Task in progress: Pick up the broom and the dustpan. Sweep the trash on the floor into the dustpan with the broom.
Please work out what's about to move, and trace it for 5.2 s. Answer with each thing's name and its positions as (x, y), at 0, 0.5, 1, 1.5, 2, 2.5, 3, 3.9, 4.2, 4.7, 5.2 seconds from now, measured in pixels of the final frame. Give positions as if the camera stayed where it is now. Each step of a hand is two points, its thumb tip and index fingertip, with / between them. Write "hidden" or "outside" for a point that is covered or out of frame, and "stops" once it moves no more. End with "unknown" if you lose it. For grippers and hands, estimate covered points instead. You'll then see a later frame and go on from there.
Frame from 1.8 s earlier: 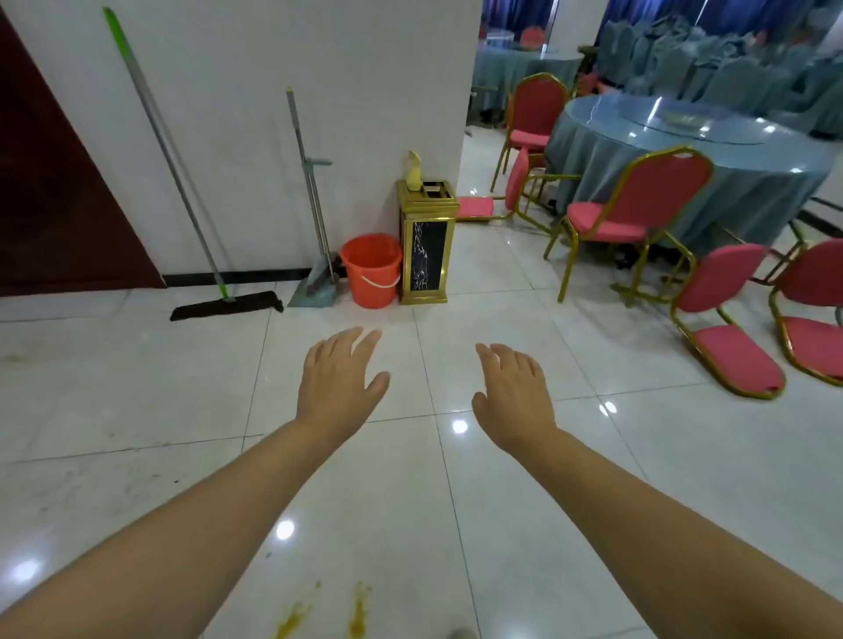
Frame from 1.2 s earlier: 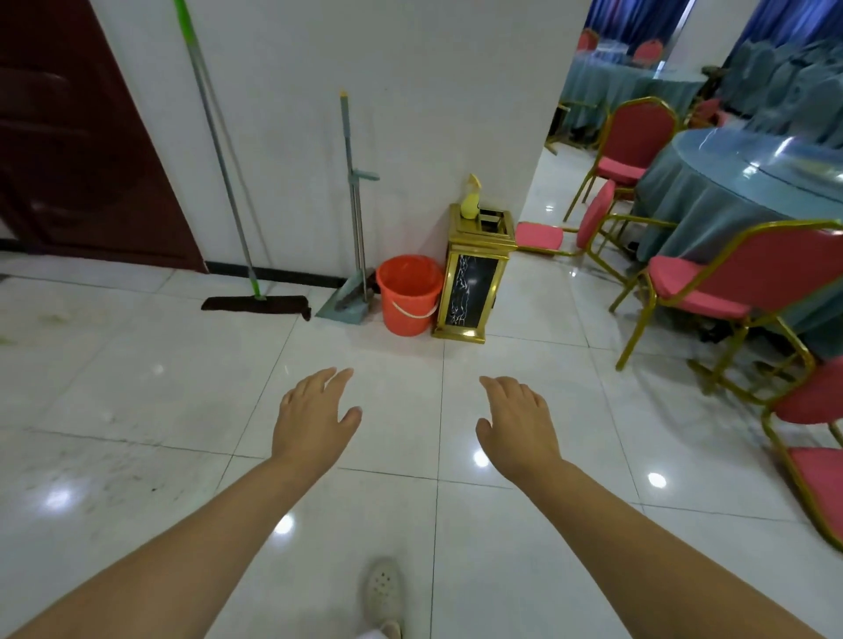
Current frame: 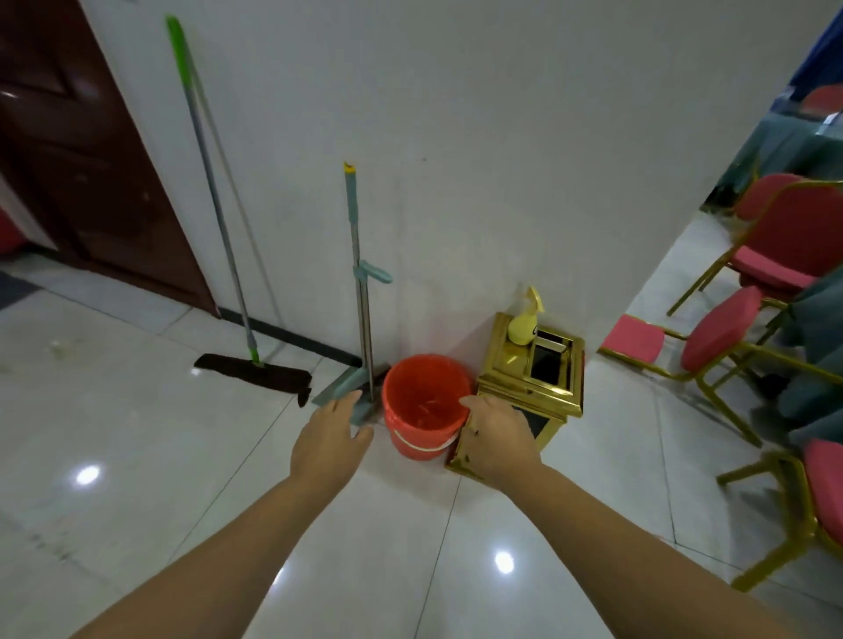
teal broom with yellow-tipped handle: (362, 306) (362, 306) (362, 306) (347, 301) (301, 332) (257, 375) (188, 458) outside outside outside outside
teal long-handled dustpan: (346, 387) (346, 387) (346, 387) (338, 282) (356, 295) (332, 331) (255, 424) outside outside outside outside
left hand: (371, 421)/(358, 385) (386, 332)/(377, 319) (385, 262)/(375, 269) (367, 254)/(371, 268) (322, 276)/(342, 288) (295, 318)/(323, 329) (218, 386)/(243, 392) outside outside outside outside
right hand: (466, 423)/(458, 396) (448, 335)/(440, 324) (423, 268)/(418, 267) (416, 262)/(410, 263) (370, 256)/(359, 259) (263, 266)/(283, 299) (184, 355)/(202, 367) outside outside outside outside

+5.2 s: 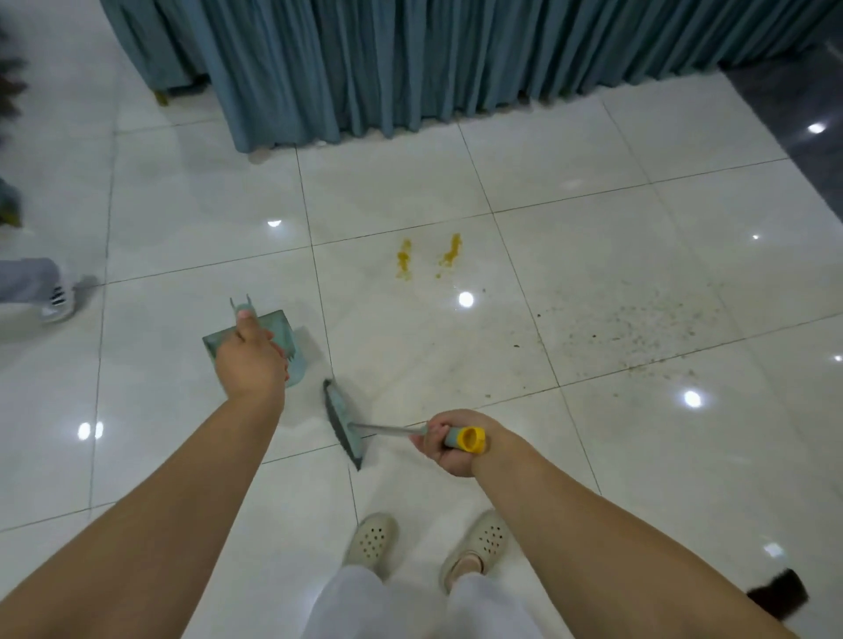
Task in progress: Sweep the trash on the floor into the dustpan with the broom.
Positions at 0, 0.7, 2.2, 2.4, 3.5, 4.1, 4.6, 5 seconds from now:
teal broom with yellow-tipped handle: (385, 430) (638, 408) (542, 318) (572, 317) (664, 281) (678, 328) (716, 362) (708, 403)
teal long-handled dustpan: (259, 345) (461, 326) (369, 272) (384, 254) (516, 237) (595, 261) (593, 300) (563, 346)
left hand: (237, 307)/(272, 337) (420, 292)/(441, 326) (326, 225)/(352, 263) (344, 213)/(368, 249) (487, 206)/(504, 239) (565, 220)/(581, 257) (564, 256)/(576, 292) (523, 307)/(542, 345)
right hand: (429, 434)/(425, 428) (698, 417)/(690, 419) (590, 317)/(582, 315) (624, 316)/(611, 321) (721, 280)/(698, 287) (732, 341)/(716, 341) (778, 373)/(767, 371) (765, 428)/(749, 424)

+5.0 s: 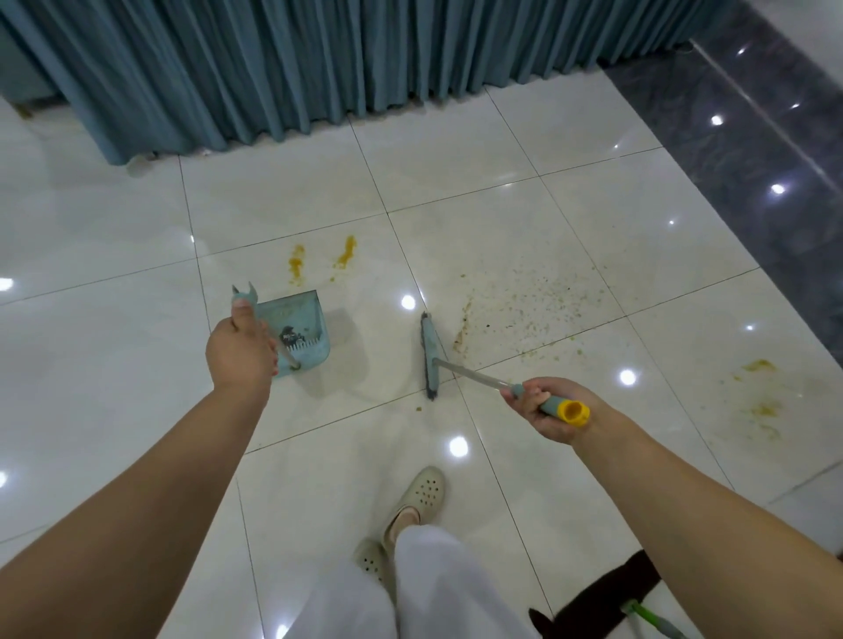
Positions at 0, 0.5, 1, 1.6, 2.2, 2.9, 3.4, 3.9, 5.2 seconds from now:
teal broom with yellow-tipped handle: (476, 375) (317, 517) (440, 501) (630, 390) (576, 387) (578, 281) (576, 241) (475, 191) (490, 105)
teal long-handled dustpan: (292, 332) (195, 432) (285, 447) (500, 387) (507, 336) (449, 218) (448, 171) (417, 126) (419, 15)
left hand: (232, 295)/(268, 332) (123, 389)/(172, 432) (247, 404)/(285, 440) (456, 368)/(479, 398) (473, 316)/(491, 349) (427, 187)/(438, 223) (420, 142)/(427, 179) (388, 98)/(405, 133) outside/(406, 20)
right hand: (521, 393)/(510, 391) (374, 514)/(367, 515) (501, 500)/(492, 502) (687, 389)/(673, 389) (623, 385)/(616, 388) (634, 278)/(623, 286) (629, 244)/(618, 247) (504, 193)/(500, 192) (528, 110)/(520, 112)

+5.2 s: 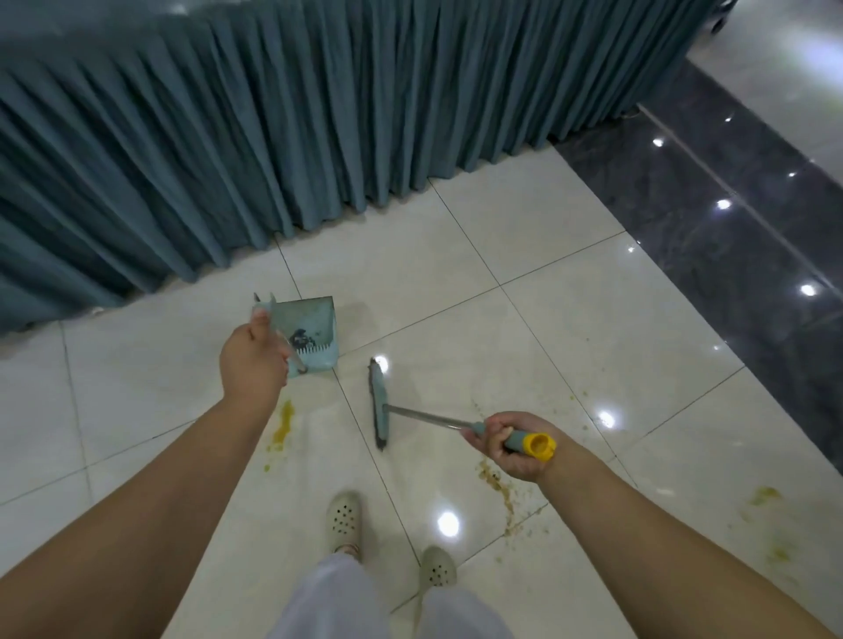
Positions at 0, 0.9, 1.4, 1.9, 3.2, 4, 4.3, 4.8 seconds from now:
teal broom with yellow-tipped handle: (429, 418) (483, 377) (478, 330) (485, 260) (592, 257) (593, 248) (605, 282) (627, 252)
teal long-handled dustpan: (303, 335) (291, 285) (374, 251) (427, 193) (594, 143) (599, 125) (610, 145) (622, 134)
left hand: (252, 302)/(282, 345) (264, 246)/(277, 289) (343, 210)/(351, 251) (411, 162)/(412, 196) (598, 115)/(578, 137) (610, 109)/(587, 130) (623, 121)/(596, 145) (631, 113)/(608, 134)
right hand: (486, 429)/(475, 429) (529, 387)/(520, 398) (513, 346)/(506, 348) (519, 267)/(513, 271) (619, 289)/(610, 293) (624, 274)/(613, 283) (643, 311)/(628, 318) (645, 269)/(634, 283)

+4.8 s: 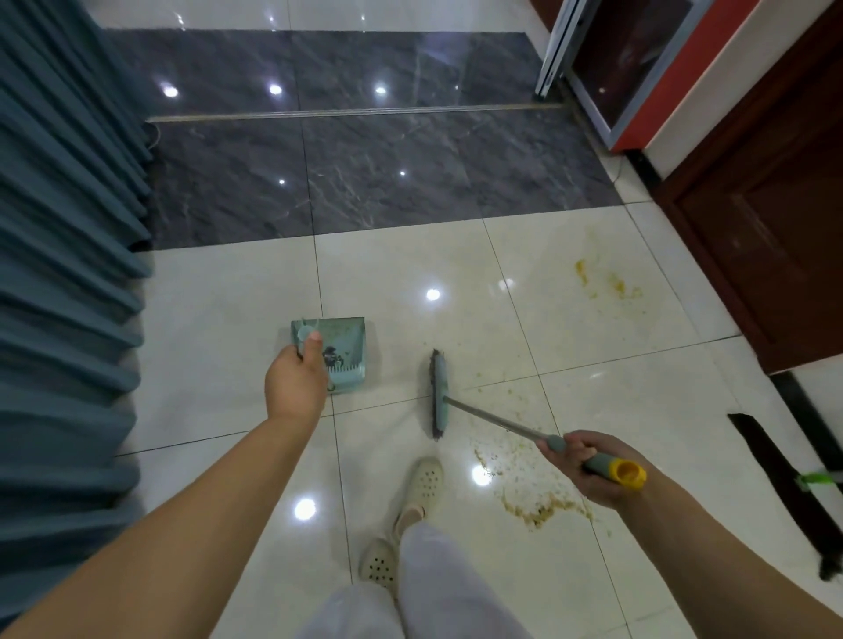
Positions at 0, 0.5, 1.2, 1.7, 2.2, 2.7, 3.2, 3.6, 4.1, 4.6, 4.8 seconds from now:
teal broom with yellow-tipped handle: (498, 420) (385, 331) (529, 321) (598, 358) (510, 238) (505, 210) (554, 286) (564, 258) (544, 166) (626, 213) (659, 246)
teal long-handled dustpan: (333, 353) (290, 274) (445, 215) (535, 195) (478, 139) (435, 106) (488, 134) (520, 129) (523, 98) (575, 113) (613, 126)
left hand: (309, 328)/(317, 366) (281, 252)/(290, 291) (438, 188)/(432, 224) (527, 167)/(513, 202) (479, 107)/(465, 143) (447, 90)/(431, 116) (490, 110)/(471, 139) (520, 108)/(500, 133) (530, 83)/(511, 111) (587, 96)/(564, 124) (621, 103)/(595, 132)
right hand: (559, 444)/(546, 440) (426, 337)/(419, 333) (582, 336)/(572, 339) (644, 391)/(630, 389) (535, 263)/(527, 258) (535, 226)/(531, 225) (593, 306)/(579, 315) (593, 279)/(584, 285) (565, 188)/(562, 181) (653, 234)/(652, 230) (689, 269)/(689, 262)

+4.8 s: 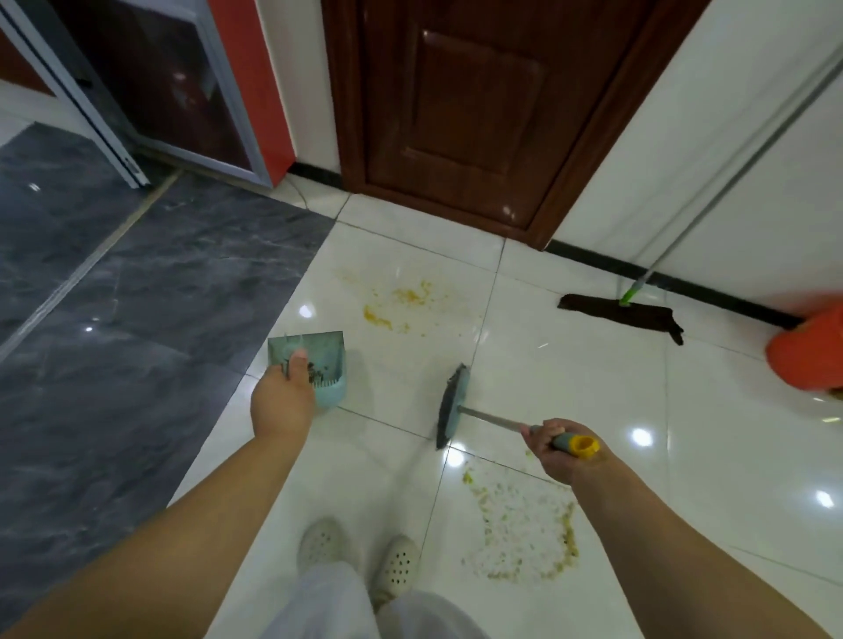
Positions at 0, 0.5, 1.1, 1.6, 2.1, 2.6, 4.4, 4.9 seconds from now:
teal broom with yellow-tipped handle: (491, 419) (526, 403) (499, 312) (562, 404) (570, 389) (613, 375) (659, 309) (657, 380)
teal long-handled dustpan: (312, 365) (373, 283) (401, 228) (455, 239) (508, 262) (559, 290) (627, 189) (699, 265)
left hand: (294, 344)/(300, 381) (361, 261)/(360, 299) (396, 209)/(388, 240) (453, 222)/(442, 249) (504, 242)/(488, 270) (556, 274)/(539, 298) (641, 185)/(619, 209) (704, 249)/(677, 267)
right hand: (542, 426)/(538, 423) (573, 431)/(564, 424) (527, 329)/(524, 330) (597, 433)/(582, 437) (605, 442)/(588, 431) (644, 411)/(623, 408) (688, 337)/(664, 343) unknown

